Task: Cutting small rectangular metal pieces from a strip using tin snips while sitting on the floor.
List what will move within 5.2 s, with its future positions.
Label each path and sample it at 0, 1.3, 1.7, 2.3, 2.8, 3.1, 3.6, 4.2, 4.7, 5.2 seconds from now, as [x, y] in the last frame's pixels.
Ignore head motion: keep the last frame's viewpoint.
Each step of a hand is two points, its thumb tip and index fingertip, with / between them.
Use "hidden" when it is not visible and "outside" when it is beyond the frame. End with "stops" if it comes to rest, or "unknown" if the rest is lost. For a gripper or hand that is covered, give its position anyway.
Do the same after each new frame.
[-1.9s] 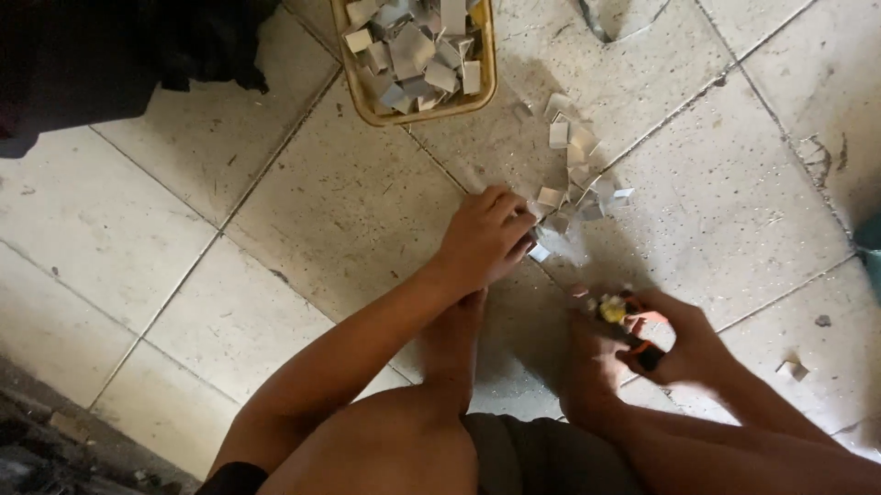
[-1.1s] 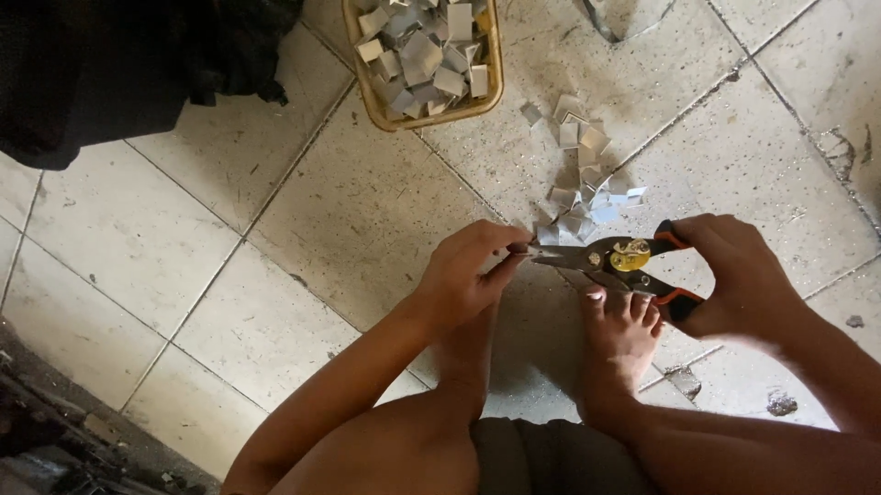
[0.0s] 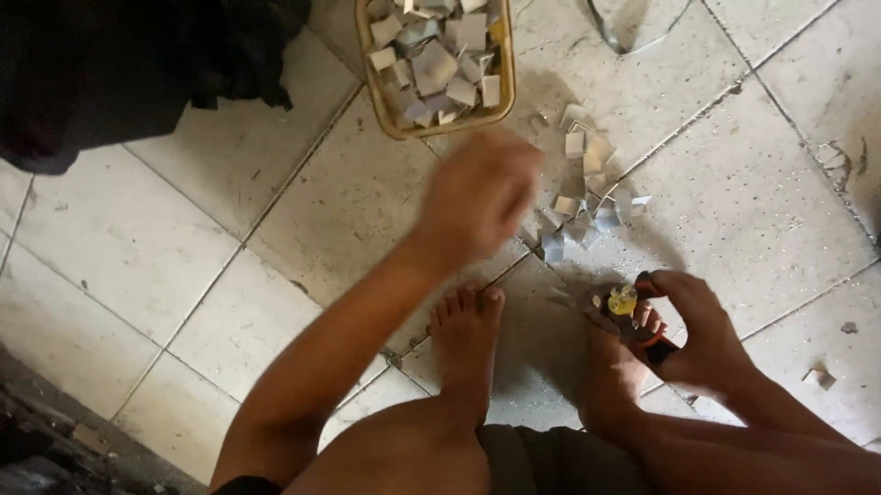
orange-and-black tin snips: [624, 313] [660, 252] [694, 237] [671, 258] [640, 270] [644, 265] [690, 238] [680, 282] [655, 292] [637, 293]
small metal piece: [537, 121] [536, 263] [438, 53] hidden hidden hidden hidden hidden hidden hidden
small metal piece: hidden hidden [552, 253] [549, 242] [540, 271] [534, 279] [418, 77] hidden hidden hidden
small metal piece: hidden hidden hidden [554, 268] [554, 268] [554, 268] [554, 268] [557, 251] [557, 281] [563, 303]
left hand: [526, 163]/[531, 153] [524, 256]/[526, 247] [474, 132]/[458, 93] [536, 250]/[539, 242] [530, 277]/[537, 267] [522, 278]/[527, 273] [420, 80]/[418, 74] [554, 270]/[566, 247] [549, 287]/[552, 275] [549, 308]/[549, 296]
right hand: [629, 341]/[641, 281] [686, 243]/[702, 232] [695, 271]/[733, 229] [684, 300]/[710, 246] [697, 314]/[691, 239] [696, 275]/[698, 232] [733, 277]/[741, 226] [714, 321]/[721, 268] [681, 335]/[689, 270] [658, 302]/[664, 259]

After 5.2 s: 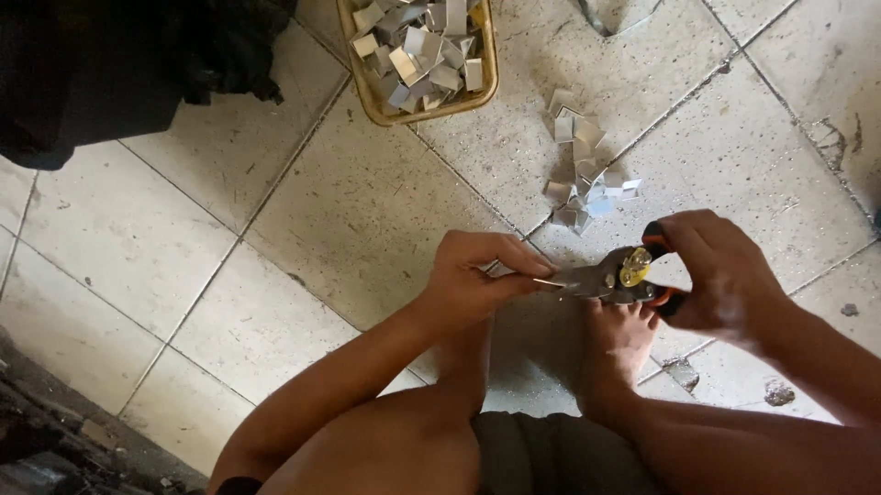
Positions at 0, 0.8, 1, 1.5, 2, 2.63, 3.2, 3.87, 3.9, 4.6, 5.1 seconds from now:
orange-and-black tin snips: [629, 276] [684, 239] [680, 236] [684, 235] [658, 237] [648, 238] [639, 227] [650, 213] [651, 214] [646, 218] [670, 196]
small metal piece: hidden hidden hidden [547, 124] [500, 138] [482, 172] [530, 224] [518, 239] [519, 239] [527, 222] [514, 211]
left hand: [537, 289]/[536, 276] [550, 138]/[562, 114] [568, 113]/[585, 88] [542, 131]/[545, 118] [491, 156]/[487, 131] [508, 170]/[504, 157] [524, 219]/[525, 219] [513, 226]/[505, 236] [516, 230]/[513, 238] [512, 227]/[522, 224] [494, 217]/[505, 198]
right hand: [651, 285]/[653, 241] [706, 279]/[724, 219] [701, 278]/[720, 217] [702, 279]/[723, 214] [688, 284]/[699, 215] [677, 288]/[688, 216] [670, 238]/[700, 185] [702, 205]/[730, 167] [701, 201]/[733, 171] [685, 240]/[703, 167] [722, 197]/[738, 172]

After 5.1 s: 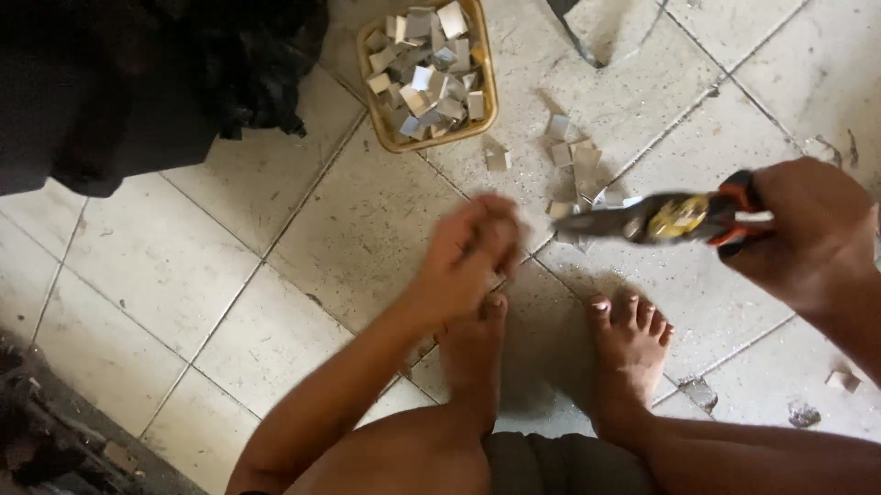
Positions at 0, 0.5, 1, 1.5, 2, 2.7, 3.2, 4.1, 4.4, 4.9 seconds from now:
orange-and-black tin snips: [672, 219] [679, 227] [657, 227] [636, 238] [682, 224] [711, 219] [667, 215] [647, 227] [611, 217] [593, 244]
yellow plastic tub of metal pieces: [427, 74] [427, 74] [427, 74] [427, 74] [427, 74] [427, 74] [427, 74] [427, 74] [427, 74] [448, 102]
small metal piece: [498, 159] [498, 159] [508, 175] [527, 234] [504, 203] hidden hidden hidden hidden hidden
small metal piece: [557, 127] [557, 127] [557, 127] [557, 127] [557, 127] [559, 121] [556, 199] [446, 61] hidden hidden
left hand: [505, 233]/[515, 215] [459, 149]/[447, 141] [508, 192]/[514, 177] [528, 243]/[517, 215] [492, 198]/[489, 195] [552, 129]/[555, 115] [554, 208]/[549, 164] [441, 82]/[435, 65] outside outside
right hand: [721, 219]/[735, 196] [712, 260]/[731, 205] [698, 265]/[703, 207] [684, 276]/[680, 194] [722, 236]/[723, 195] [734, 251]/[759, 200] [704, 254]/[714, 177] [679, 266]/[675, 208] [622, 241]/[630, 203] [640, 241]/[628, 214]

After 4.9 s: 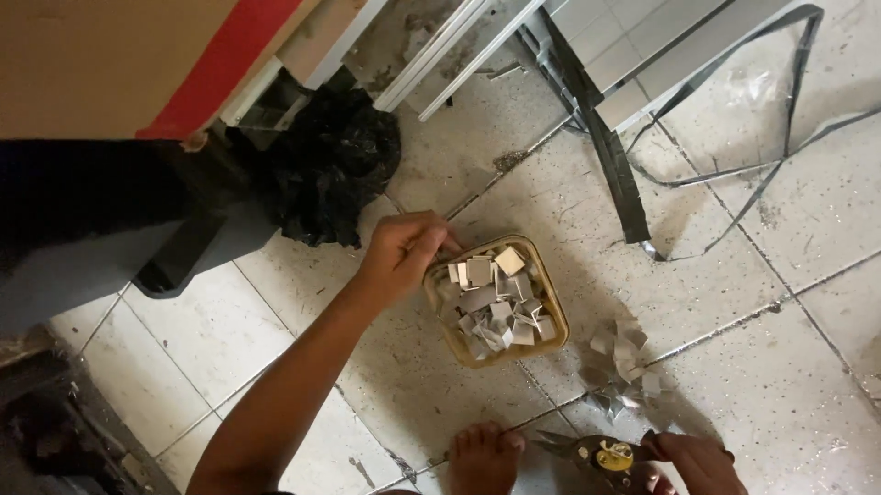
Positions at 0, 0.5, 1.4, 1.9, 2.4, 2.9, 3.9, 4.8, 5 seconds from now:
orange-and-black tin snips: [613, 461] [604, 463] outside outside outside outside outside outside outside
small metal piece: hidden hidden [595, 439] [590, 428] [605, 493] outside outside hidden hidden
left hand: [444, 229]/[446, 244] [464, 231]/[470, 197] [591, 412]/[610, 385] [591, 409]/[600, 391] [596, 493]/[602, 485] outside outside [485, 407]/[467, 386] [529, 468]/[527, 463]
right hand: [661, 475]/[653, 445] outside/[648, 450] outside outside outside outside outside outside outside

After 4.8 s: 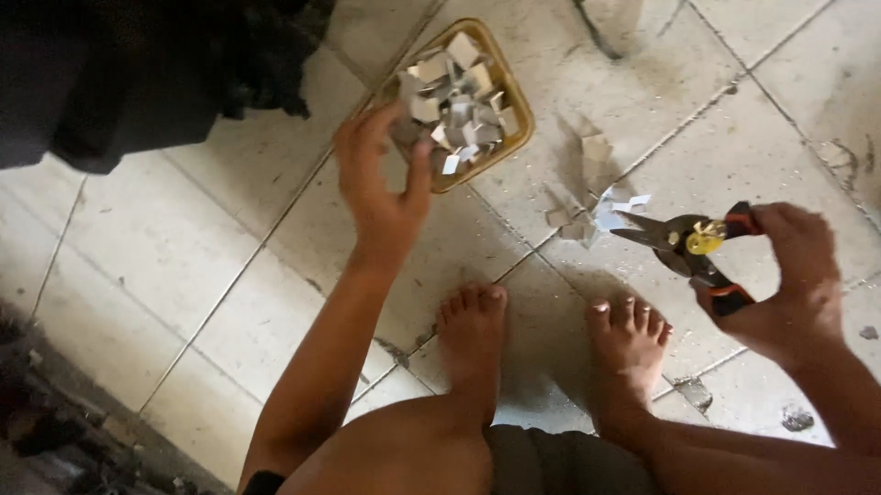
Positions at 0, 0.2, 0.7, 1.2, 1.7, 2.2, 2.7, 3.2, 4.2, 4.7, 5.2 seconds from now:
orange-and-black tin snips: [699, 246] [705, 245] [701, 245] [764, 234] [810, 199] [839, 169] [835, 163] [810, 171] [770, 177] [759, 185] [750, 191]
yellow plastic tub of metal pieces: [457, 106] [457, 106] [435, 102] [434, 111] stops
small metal piece: [557, 217] [557, 217] [557, 217] [546, 225] [565, 266] [560, 245] [578, 286] [569, 283] [413, 129] stops
small metal piece: hidden hidden hidden hidden hidden hidden hidden hidden [564, 239] [573, 275] [569, 270]
left hand: [431, 145]/[403, 107] [495, 217]/[487, 190] [495, 190]/[501, 173] [540, 223]/[545, 213] [546, 275]/[552, 263] [547, 268]/[546, 231] [560, 286]/[554, 267] [555, 282]/[549, 267] [557, 251]/[561, 242] [555, 283]/[559, 270] [560, 287]/[562, 262]
right hand: [708, 273]/[744, 210] [704, 287]/[743, 227] [712, 278]/[749, 227] [758, 266]/[784, 219] [786, 260]/[808, 221] [800, 235]/[811, 211] [798, 234]/[813, 209] [790, 242]/[804, 208] [762, 244]/[796, 206] [757, 251]/[788, 209] [752, 253]/[784, 210]

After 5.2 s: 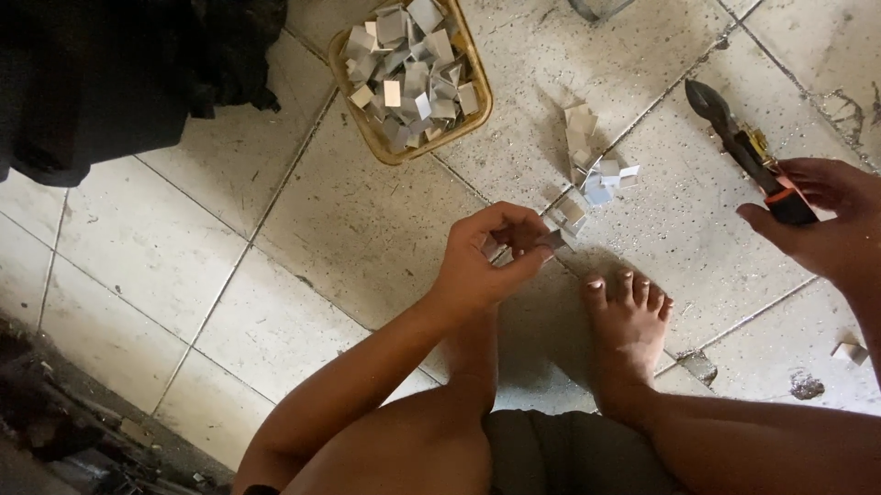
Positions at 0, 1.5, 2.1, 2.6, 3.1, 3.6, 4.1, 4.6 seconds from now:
orange-and-black tin snips: [747, 148] [659, 232] [655, 216] [654, 206] [751, 129] [737, 181] [738, 190] [745, 192]
small metal piece: [549, 241] [502, 269] [493, 255] [492, 240] [462, 186] [484, 89] [583, 44] [566, 101]
left hand: [540, 258]/[541, 232] [506, 271]/[498, 265] [490, 258]/[494, 247] [490, 253]/[488, 244] [451, 186]/[451, 180] [479, 120]/[426, 69] [550, 187]/[559, 159] [565, 111]/[564, 93]
right hand: [751, 216]/[784, 168] [721, 258]/[717, 155] [736, 203]/[722, 158] [730, 204]/[715, 166] [757, 189]/[775, 130] [747, 233]/[778, 178] [744, 241]/[780, 188] [751, 242]/[796, 185]

